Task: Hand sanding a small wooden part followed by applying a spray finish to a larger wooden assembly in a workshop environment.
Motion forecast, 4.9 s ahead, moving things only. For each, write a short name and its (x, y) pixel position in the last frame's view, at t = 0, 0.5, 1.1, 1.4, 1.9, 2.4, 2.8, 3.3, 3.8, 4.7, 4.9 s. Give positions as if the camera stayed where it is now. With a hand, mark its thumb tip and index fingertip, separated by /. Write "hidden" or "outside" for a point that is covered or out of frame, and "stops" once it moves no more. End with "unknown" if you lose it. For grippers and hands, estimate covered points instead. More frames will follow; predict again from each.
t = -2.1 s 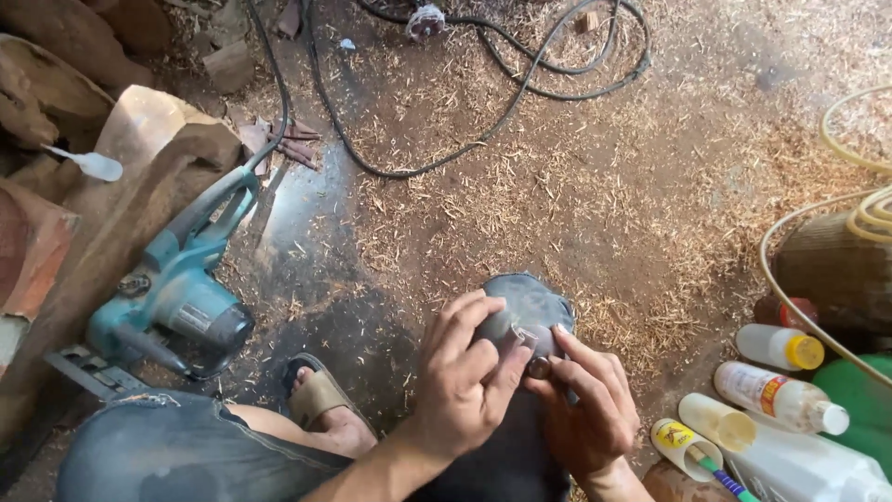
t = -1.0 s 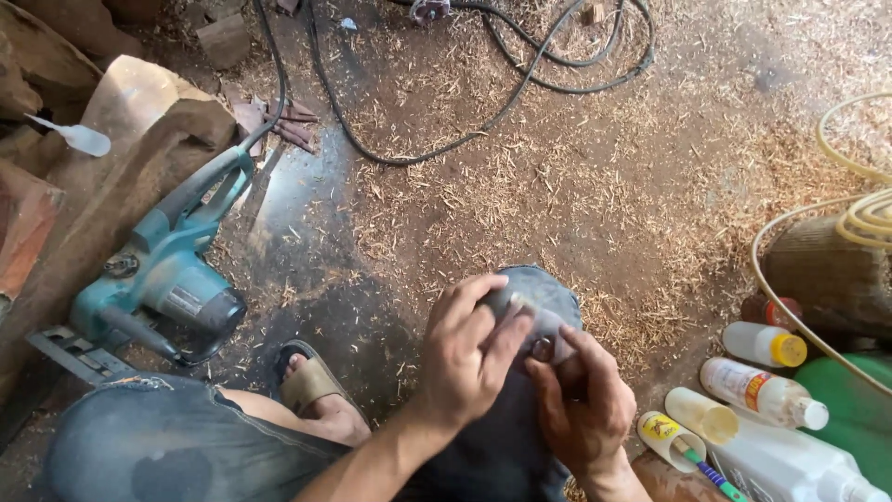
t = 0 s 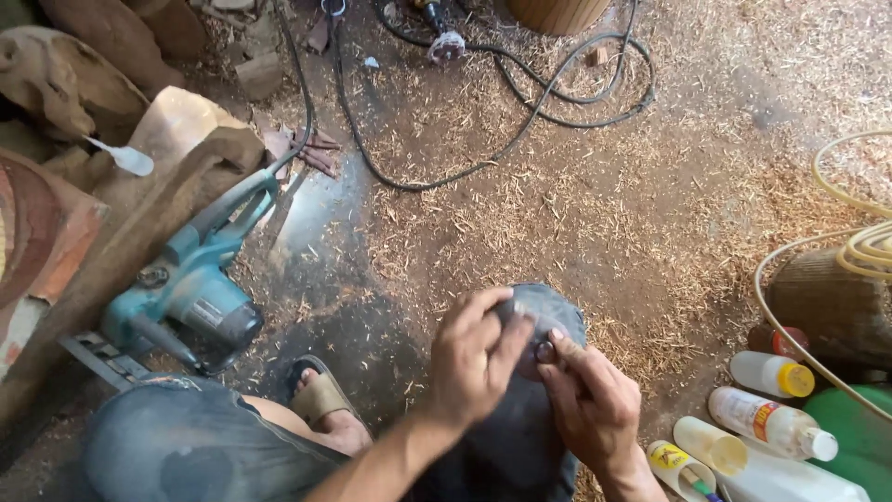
folded sandpaper: (519, 315) (539, 301) (539, 297) (526, 309) (539, 303) (530, 335) (524, 335) (528, 347) (528, 338) (539, 304) (536, 321)
left hand: (524, 325)/(507, 341) (553, 305)/(538, 305) (553, 307)/(531, 312) (542, 319)/(513, 332) (547, 306)/(538, 309) (530, 340)/(509, 352) (533, 341)/(506, 357) (542, 352)/(510, 364) (533, 343)/(513, 344) (548, 313)/(524, 320) (549, 321)/(528, 319)
right hand: (548, 364)/(556, 339) (532, 369)/(553, 346) (530, 378)/(550, 349) (533, 379)/(563, 357) (542, 374)/(550, 355) (543, 371)/(554, 350) (563, 370)/(562, 360) (544, 384)/(557, 367) (545, 378)/(554, 364) (546, 378)/(567, 361) (552, 382)/(596, 358)

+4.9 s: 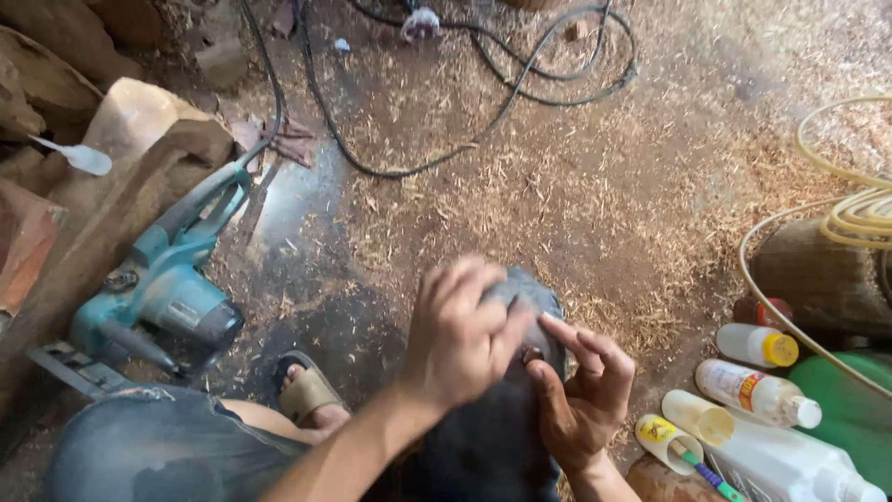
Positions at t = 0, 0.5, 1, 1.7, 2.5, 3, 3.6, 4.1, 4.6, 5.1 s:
folded sandpaper: (520, 307) (515, 331) (486, 278) (526, 297) (475, 217) (354, 260) stops
matte round wooden lid with knob: (534, 350) (534, 347) (510, 358) (537, 342) (528, 361) (363, 390) (328, 379) (323, 374) (339, 364) (320, 368)
left hand: (531, 307)/(510, 306) (521, 337)/(495, 351) (487, 284)/(470, 313) (528, 296)/(508, 301) (479, 216)/(466, 252) (323, 396)/(385, 346) (300, 371)/(306, 394) (296, 336)/(288, 392) (294, 362)/(291, 418) (272, 351)/(300, 411)
right hand: (539, 368)/(582, 341) (542, 366)/(581, 327) (526, 380)/(523, 351) (538, 362)/(553, 336) (538, 382)/(540, 352) (387, 432)/(433, 360) (328, 310)/(357, 392) (334, 333)/(351, 368) (315, 435)/(333, 320) (403, 286)/(338, 322)

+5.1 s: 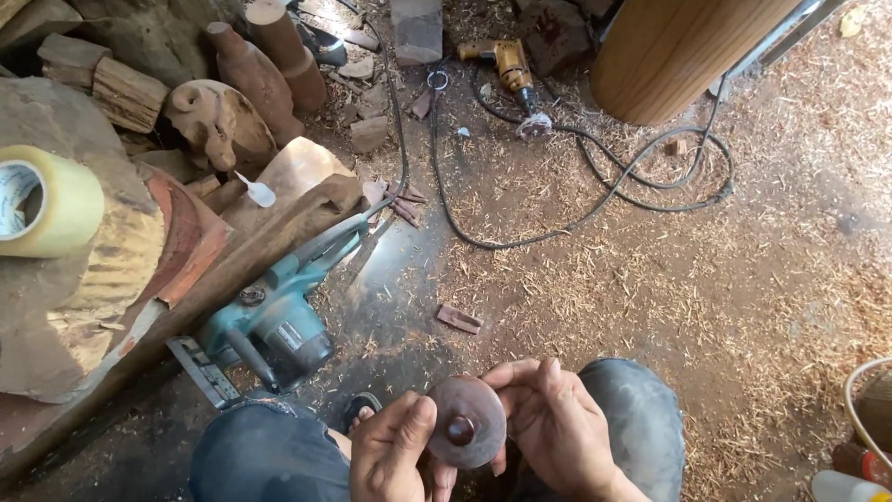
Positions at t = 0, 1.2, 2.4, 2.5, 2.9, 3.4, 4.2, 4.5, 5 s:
folded sandpaper: (459, 318) (524, 292) (635, 456) (623, 459) (635, 416) (623, 455) (640, 409) (636, 405) (639, 426)
matte round wooden lid with knob: (464, 423) (669, 431) (673, 469) (669, 465) (664, 460) (662, 456) (654, 456) (651, 451) (646, 449)
left hand: (429, 396)/(438, 459) (530, 293)/(529, 297) (660, 454)/(618, 472) (649, 457)/(610, 481) (662, 417)/(624, 450) (643, 459)/(606, 487) (666, 414)/(643, 405) (658, 410)/(629, 410) (663, 434)/(620, 439)
right hand: (550, 363)/(481, 383) (660, 441)/(681, 425) (660, 492)/(684, 480) (657, 488)/(679, 476) (652, 486)/(674, 469) (666, 486)/(671, 462) (655, 474)/(657, 450) (660, 471)/(657, 447) (657, 472)/(650, 447)

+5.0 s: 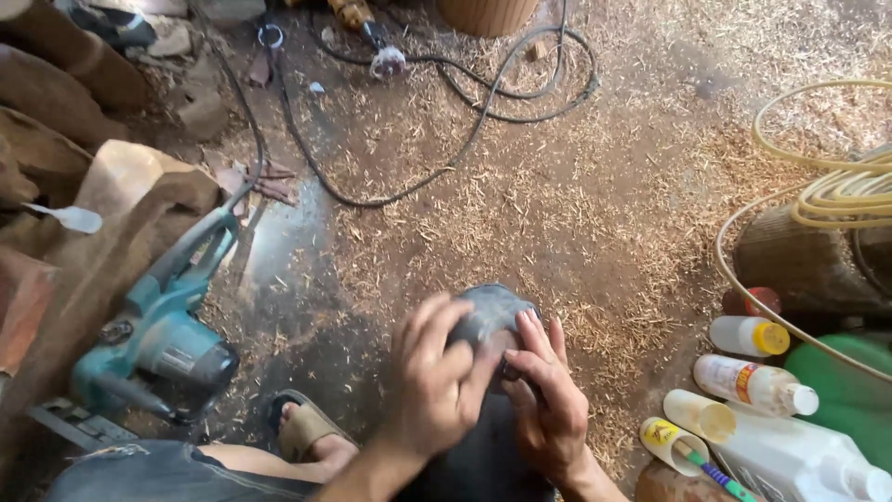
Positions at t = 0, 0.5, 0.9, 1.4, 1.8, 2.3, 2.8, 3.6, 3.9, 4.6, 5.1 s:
folded sandpaper: (492, 343) (491, 339) (486, 342) (485, 358) (485, 338) (491, 323) (494, 307) (489, 337) (347, 358) (255, 356) (255, 356)
matte round wooden lid with knob: (505, 361) (506, 355) (505, 346) (505, 348) (507, 348) (508, 357) (505, 360) (502, 357) (501, 375) (389, 391) (344, 436)
left hand: (498, 346)/(471, 361) (490, 341)/(464, 358) (483, 350)/(465, 366) (483, 372)/(466, 378) (484, 347)/(465, 361) (487, 323)/(476, 327) (494, 304)/(481, 305) (487, 339)/(462, 347) (365, 365)/(331, 366) (412, 430)/(391, 427) (311, 424)/(318, 455)
right hand: (518, 379)/(507, 359) (517, 375)/(513, 352) (515, 364)/(521, 342) (521, 363)/(520, 344) (509, 368)/(514, 345) (516, 371)/(516, 350) (510, 372)/(510, 350) (507, 374)/(505, 353) (517, 394)/(507, 370) (413, 409)/(402, 376) (375, 440)/(371, 427)

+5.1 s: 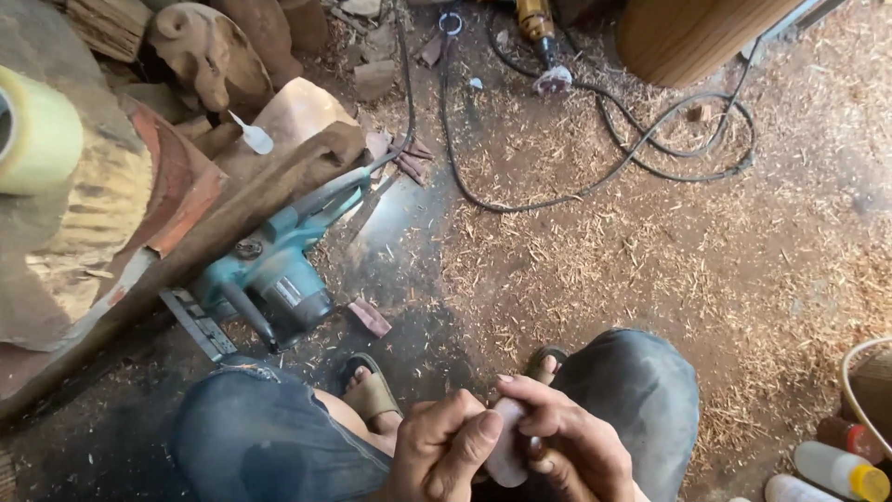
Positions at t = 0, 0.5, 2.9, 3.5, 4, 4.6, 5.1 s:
matte round wooden lid with knob: (511, 442) (527, 417) hidden outside outside outside (634, 422)
live-edge wooden plank: hidden hidden outside outside outside outside (725, 479)
left hand: (493, 421)/(475, 450) (550, 479)/(515, 444) (567, 232)/(567, 246) outside outside outside (701, 405)/(705, 360)
right hand: (548, 458)/(531, 441) (560, 432)/(544, 400) outside outside outside outside outside

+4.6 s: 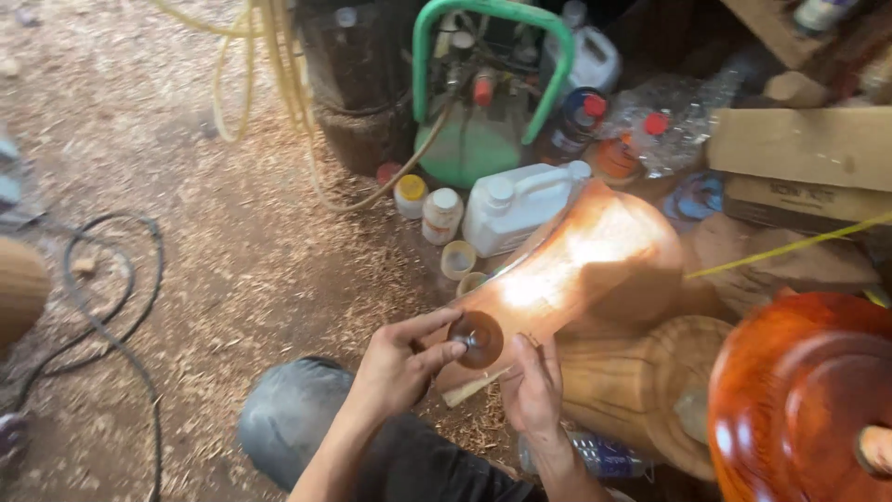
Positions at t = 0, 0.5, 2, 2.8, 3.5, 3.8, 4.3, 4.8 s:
matte round wooden lid with knob: (311, 474) outside hidden hidden outside outside outside outside
live-edge wooden plank: (537, 293) (329, 385) hidden hidden outside outside outside outside
glossy round wooden lid with knob: (474, 339) outside hidden hidden outside outside outside outside
left hand: (462, 349)/(460, 313) outside unknown
right hand: (521, 341)/(526, 327) (364, 475)/(349, 421) unknown

